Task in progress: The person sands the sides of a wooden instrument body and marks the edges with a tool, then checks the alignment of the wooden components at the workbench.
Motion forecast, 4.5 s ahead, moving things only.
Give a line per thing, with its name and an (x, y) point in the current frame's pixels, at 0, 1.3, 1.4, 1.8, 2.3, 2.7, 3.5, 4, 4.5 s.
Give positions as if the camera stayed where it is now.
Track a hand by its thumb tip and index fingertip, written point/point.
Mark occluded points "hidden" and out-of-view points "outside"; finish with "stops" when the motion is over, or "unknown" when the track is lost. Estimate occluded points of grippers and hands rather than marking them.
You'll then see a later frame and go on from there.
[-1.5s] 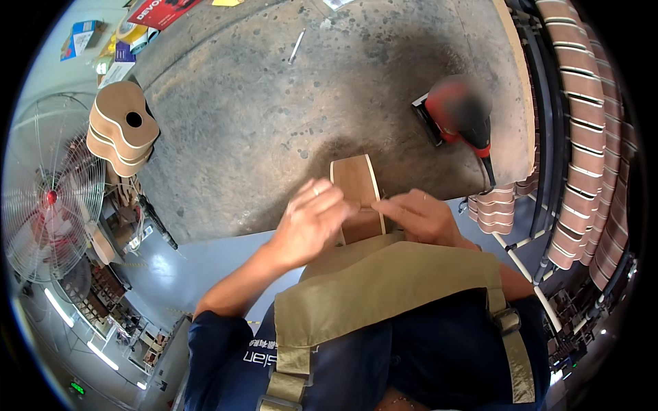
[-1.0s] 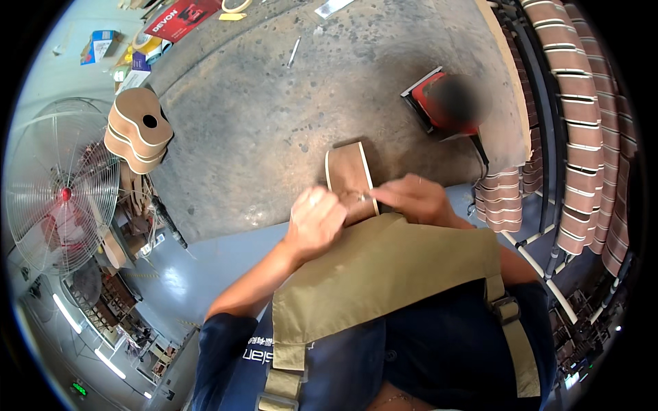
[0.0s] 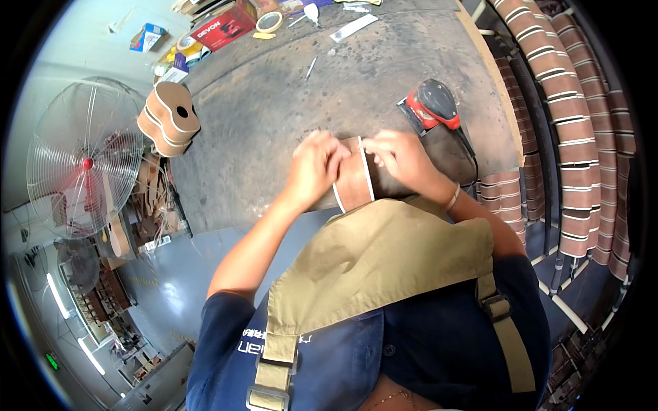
wooden ukulele body with white binding: (353, 176) (352, 183) (354, 181) (354, 181) (337, 178) (364, 212) (364, 203) stops
thin metal scraper blade: (357, 148) (357, 172) (364, 187) (367, 216) (397, 164) (350, 174) (350, 148) (346, 174) (344, 171)
left hand: (341, 155)/(341, 153) (347, 181)/(348, 177) (353, 198)/(357, 193) (354, 214)/(363, 208) (321, 206)/(299, 185) (380, 253)/(348, 233) (348, 205)/(332, 207) (332, 180)/(334, 177) (326, 176)/(330, 173)
right hand: (376, 149)/(363, 144) (384, 176)/(366, 169) (387, 193)/(373, 183) (387, 226)/(375, 215) (411, 177)/(407, 169) (362, 181)/(361, 178) (366, 149)/(367, 146) (359, 173)/(360, 170) (355, 169)/(356, 166)

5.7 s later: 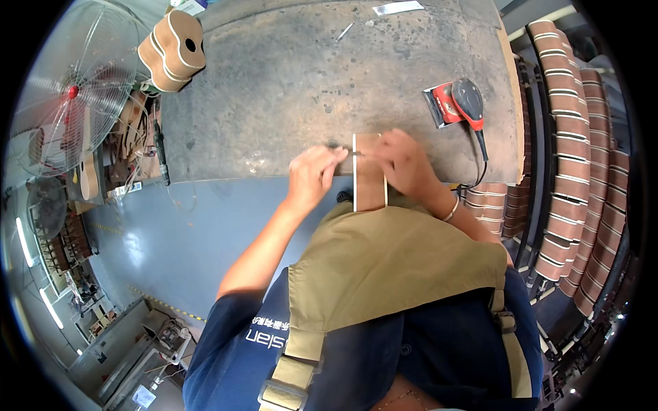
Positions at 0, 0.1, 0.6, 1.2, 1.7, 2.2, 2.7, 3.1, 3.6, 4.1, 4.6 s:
thin metal scraper blade: (356, 153) (358, 182) (375, 128) (376, 142) (375, 129) (372, 125) (382, 161) (374, 147) (406, 174) (421, 142) (399, 135)
left hand: (338, 154)/(344, 151) (341, 183)/(347, 182) (360, 127)/(361, 126) (359, 143)/(365, 145) (359, 134)/(360, 134) (358, 131)/(359, 131) (368, 165)/(369, 163) (362, 153)/(365, 152) (376, 192)/(356, 168) (330, 191)/(337, 162) (367, 180)/(344, 151)
right hand: (375, 156)/(369, 152) (380, 186)/(372, 182) (390, 126)/(384, 124) (399, 149)/(386, 138) (389, 133)/(379, 130) (392, 130)/(376, 122) (404, 167)/(391, 156) (403, 155)/(382, 147) (422, 184)/(415, 173) (415, 156)/(415, 151) (393, 150)/(393, 145)

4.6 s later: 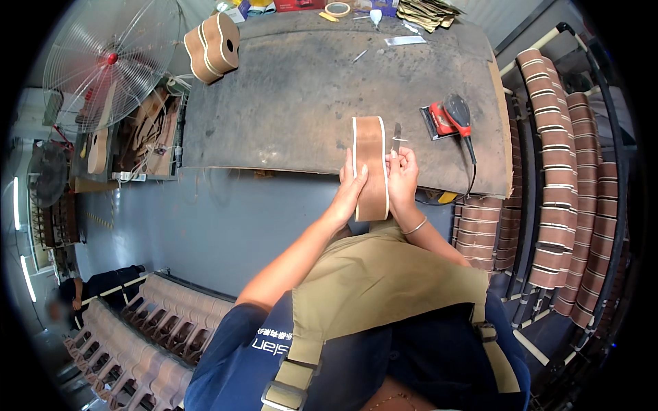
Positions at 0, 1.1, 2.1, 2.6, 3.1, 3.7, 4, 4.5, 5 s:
thin metal scraper blade: (397, 141) (356, 139) (353, 146) (354, 198) (356, 150) (355, 200) (372, 126) (365, 152) (366, 146)
left hand: (368, 170)/(349, 152) (346, 139)/(348, 129) (336, 151)/(342, 149) (337, 191)/(339, 191) (334, 155)/(350, 148) (340, 193)/(347, 193) (361, 128)/(363, 127) (349, 156)/(360, 153) (349, 153)/(357, 149)
right hand: (391, 153)/(391, 150) (369, 140)/(368, 139) (368, 150)/(359, 144) (370, 192)/(367, 190) (375, 155)/(368, 153) (373, 194)/(373, 189) (386, 130)/(380, 126) (385, 163)/(371, 148) (388, 157)/(374, 144)

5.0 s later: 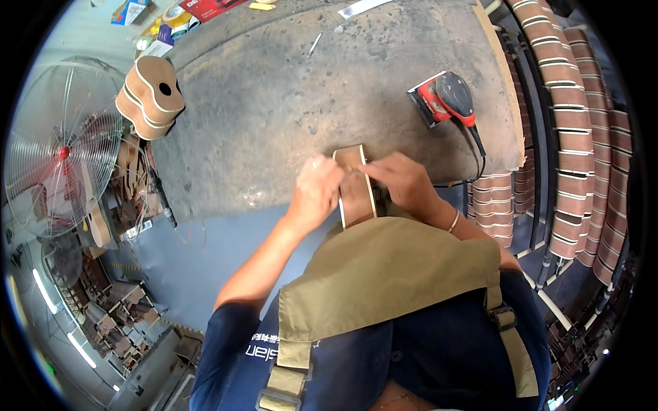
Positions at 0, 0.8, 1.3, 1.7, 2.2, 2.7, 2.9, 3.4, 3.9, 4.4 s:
wooden ukulele body with white binding: (355, 187) (357, 187) (357, 191) (357, 199) (361, 206) (355, 203) (353, 196) (350, 176) (348, 174) (343, 181)
thin metal scraper blade: (354, 170) (368, 198) (362, 179) (372, 241) (419, 203) (343, 179) (339, 178) (334, 127) (330, 148) (336, 193)
left hand: (336, 181)/(344, 175) (351, 203)/(350, 204) (349, 186)/(351, 186) (358, 244)/(360, 243) (348, 184)/(367, 176) (364, 212)/(336, 204) (362, 217)/(341, 208) (335, 166)/(302, 142) (312, 155)/(320, 149) (314, 206)/(327, 193)
right hand: (382, 177)/(363, 167) (389, 206)/(372, 195) (389, 183)/(372, 180) (395, 252)/(379, 240) (432, 216)/(431, 206) (367, 183)/(359, 179) (365, 180)/(356, 176) (350, 125)/(350, 120) (344, 145)/(343, 143) (360, 192)/(346, 189)

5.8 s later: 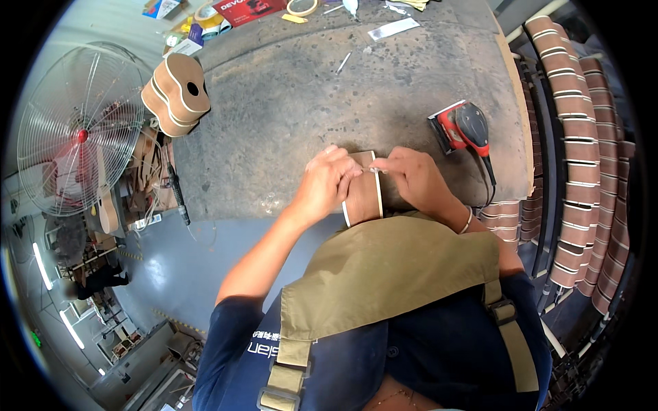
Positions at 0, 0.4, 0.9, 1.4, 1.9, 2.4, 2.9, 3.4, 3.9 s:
wooden ukulele body with white binding: (361, 188) (362, 191) (363, 191) (362, 189) (365, 186) (341, 174) (340, 175) (340, 174) (342, 159)
thin metal scraper blade: (368, 169) (371, 219) (367, 167) (375, 223) (450, 200) (412, 147) (324, 119) (362, 158) (385, 173)
left hand: (354, 171)/(355, 172) (355, 224)/(364, 216) (350, 173)/(351, 170) (357, 232)/(366, 221) (358, 194)/(354, 175) (333, 155)/(293, 128) (333, 148)/(313, 121) (331, 144)/(313, 122) (317, 154)/(290, 156)
right hand: (388, 175)/(374, 165) (392, 224)/(381, 211) (392, 169)/(374, 162) (395, 235)/(384, 222) (448, 209)/(445, 201) (408, 153)/(403, 149) (331, 118)/(322, 118) (367, 163)/(358, 161) (389, 180)/(382, 174)

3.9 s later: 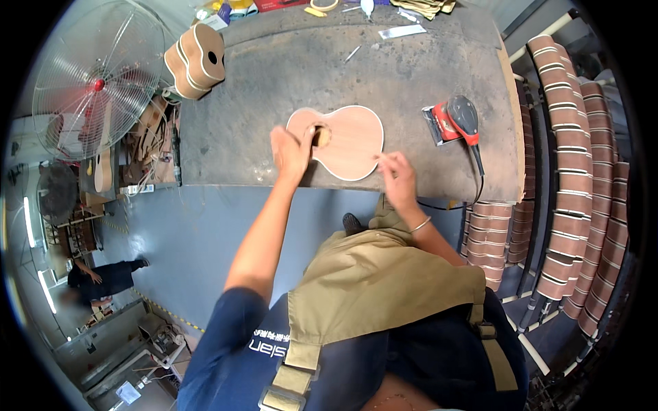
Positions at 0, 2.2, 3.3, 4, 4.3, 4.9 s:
wooden ukulele body with white binding: (338, 141) (348, 154) (347, 150) (335, 151) (343, 159) (346, 162)
thin metal scraper blade: (377, 157) (368, 163) (349, 210) (425, 189) (407, 142) (331, 114)
left hand: (315, 132)/(290, 131) (357, 161)/(309, 127) (355, 157)/(313, 128) (324, 155)/(313, 119) (328, 128)/(320, 109) (321, 128)/(317, 116)
right hand: (380, 165)/(375, 158) (373, 165)/(369, 159) (355, 218)/(352, 210) (428, 194)/(426, 190) (403, 147)/(399, 139) (341, 116)/(334, 113)

